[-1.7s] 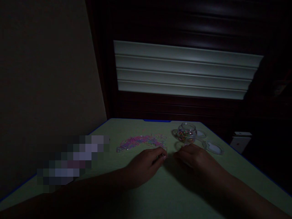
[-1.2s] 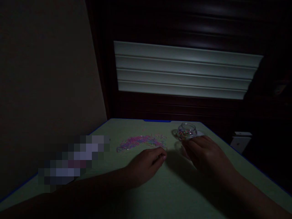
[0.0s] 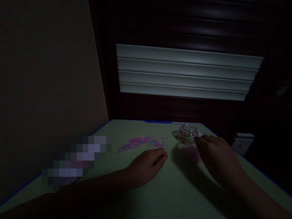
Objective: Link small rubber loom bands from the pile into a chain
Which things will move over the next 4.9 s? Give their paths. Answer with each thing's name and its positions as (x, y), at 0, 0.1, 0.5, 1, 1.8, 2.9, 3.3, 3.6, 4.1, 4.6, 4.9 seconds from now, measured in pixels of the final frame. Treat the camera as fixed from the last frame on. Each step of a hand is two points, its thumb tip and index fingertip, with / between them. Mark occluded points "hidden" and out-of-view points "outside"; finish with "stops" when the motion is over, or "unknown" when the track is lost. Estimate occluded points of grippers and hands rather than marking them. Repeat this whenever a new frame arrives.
small rubber loom band: hidden hidden hidden hidden hidden hidden hidden hidden hidden (162, 147) (170, 154)
left hand: (165, 158)/(166, 162) (164, 158)/(167, 162) (164, 160)/(166, 164) (155, 148)/(156, 152) (148, 145)/(148, 148) (144, 148)/(148, 147) (144, 148)/(148, 147) (144, 147)/(148, 146) (143, 147)/(148, 146) (158, 153)/(158, 155) (166, 161)/(167, 163)
right hand: (202, 144)/(198, 148) (196, 146)/(192, 147) (184, 165)/(183, 171) (180, 167)/(181, 173) (180, 168)/(180, 174) (179, 169)/(181, 175) (179, 168)/(180, 175) (180, 169)/(180, 176) (180, 167)/(182, 175) (183, 162)/(183, 168) (184, 158)/(183, 164)

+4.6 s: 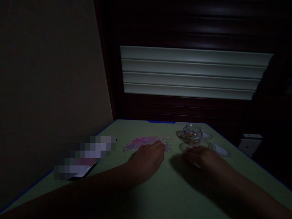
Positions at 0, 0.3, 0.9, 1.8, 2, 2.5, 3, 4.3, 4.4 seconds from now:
small rubber loom band: (166, 147) (174, 154) (176, 157) (180, 154) (183, 150) (201, 139) hidden hidden hidden
left hand: (162, 153)/(162, 154) (171, 160)/(171, 163) (170, 163)/(172, 165) (171, 164)/(172, 166) (171, 165)/(172, 166) (171, 164)/(171, 166) (171, 165)/(172, 167) (153, 146)/(154, 148) (152, 144)/(152, 147)
right hand: (187, 162)/(188, 168) (188, 158)/(187, 164) (184, 165)/(181, 168) (189, 159)/(186, 164) (190, 154)/(186, 157) (210, 146)/(205, 147) (209, 147)/(203, 147) (185, 166)/(184, 174) (185, 166)/(185, 173)

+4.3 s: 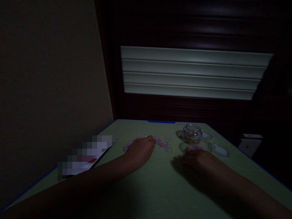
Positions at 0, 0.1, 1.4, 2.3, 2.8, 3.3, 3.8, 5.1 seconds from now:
small rubber loom band: hidden hidden hidden hidden (174, 158) (174, 155) (175, 157) (197, 139)
left hand: (153, 145)/(154, 148) (152, 144)/(152, 146) (153, 144)/(152, 146) (154, 144)/(153, 146) (170, 160)/(171, 163) (170, 157)/(172, 160) (172, 161)/(175, 163) (172, 162)/(174, 164)
right hand: (184, 166)/(184, 173) (185, 165)/(184, 173) (183, 168)/(184, 175) (183, 167)/(184, 174) (186, 161)/(185, 166) (185, 161)/(181, 163) (183, 163)/(179, 165) (203, 144)/(199, 142)

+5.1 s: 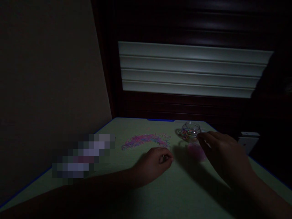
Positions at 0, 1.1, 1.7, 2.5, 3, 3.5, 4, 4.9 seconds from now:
left hand: (171, 160)/(173, 163) (171, 161)/(173, 164) (171, 160)/(173, 164) (148, 139)/(147, 142) (145, 140)/(146, 143) (149, 141)/(148, 144) (159, 149)/(158, 153) (170, 160)/(173, 162)
right hand: (203, 142)/(198, 140) (200, 144)/(197, 143) (189, 156)/(186, 161) (185, 160)/(184, 167) (186, 161)/(184, 167) (185, 160)/(184, 167) (186, 160)/(184, 165) (185, 160)/(178, 161)

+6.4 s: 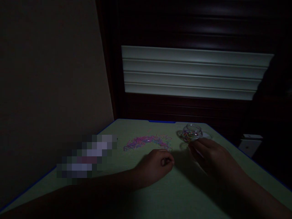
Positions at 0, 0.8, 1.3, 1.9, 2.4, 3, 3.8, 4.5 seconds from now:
small rubber loom band: (188, 145) (202, 141) hidden hidden hidden hidden hidden hidden
left hand: (172, 163)/(175, 166) (171, 163)/(173, 166) (171, 164)/(173, 167) (172, 164)/(175, 167) (172, 163)/(174, 166) (160, 147)/(163, 150) (158, 148)/(158, 152) (157, 147)/(158, 150)
right hand: (194, 150)/(191, 152) (212, 148)/(207, 151) (213, 148)/(207, 149) (194, 151)/(191, 151) (184, 169)/(186, 175) stops

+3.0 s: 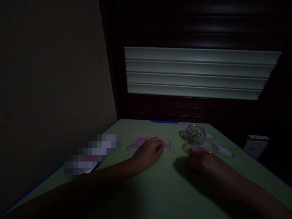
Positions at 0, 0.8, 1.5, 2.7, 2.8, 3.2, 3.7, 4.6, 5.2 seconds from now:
small rubber loom band: hidden hidden hidden hidden (168, 146) (176, 157) (179, 158) (184, 157) (199, 142)
left hand: (162, 147)/(165, 150) (160, 148)/(160, 152) (159, 148)/(160, 151) (159, 150)/(162, 150) (162, 152)/(164, 154) (171, 159)/(172, 161) (172, 161)/(172, 163) (174, 163)/(174, 165) (174, 164)/(174, 166)
right hand: (188, 167)/(188, 173) (187, 168)/(188, 175) (187, 169)/(188, 175) (187, 168)/(189, 174) (187, 166)/(189, 173) (192, 157)/(192, 164) (189, 161)/(188, 166) (191, 162)/(190, 169) (205, 147)/(204, 149)

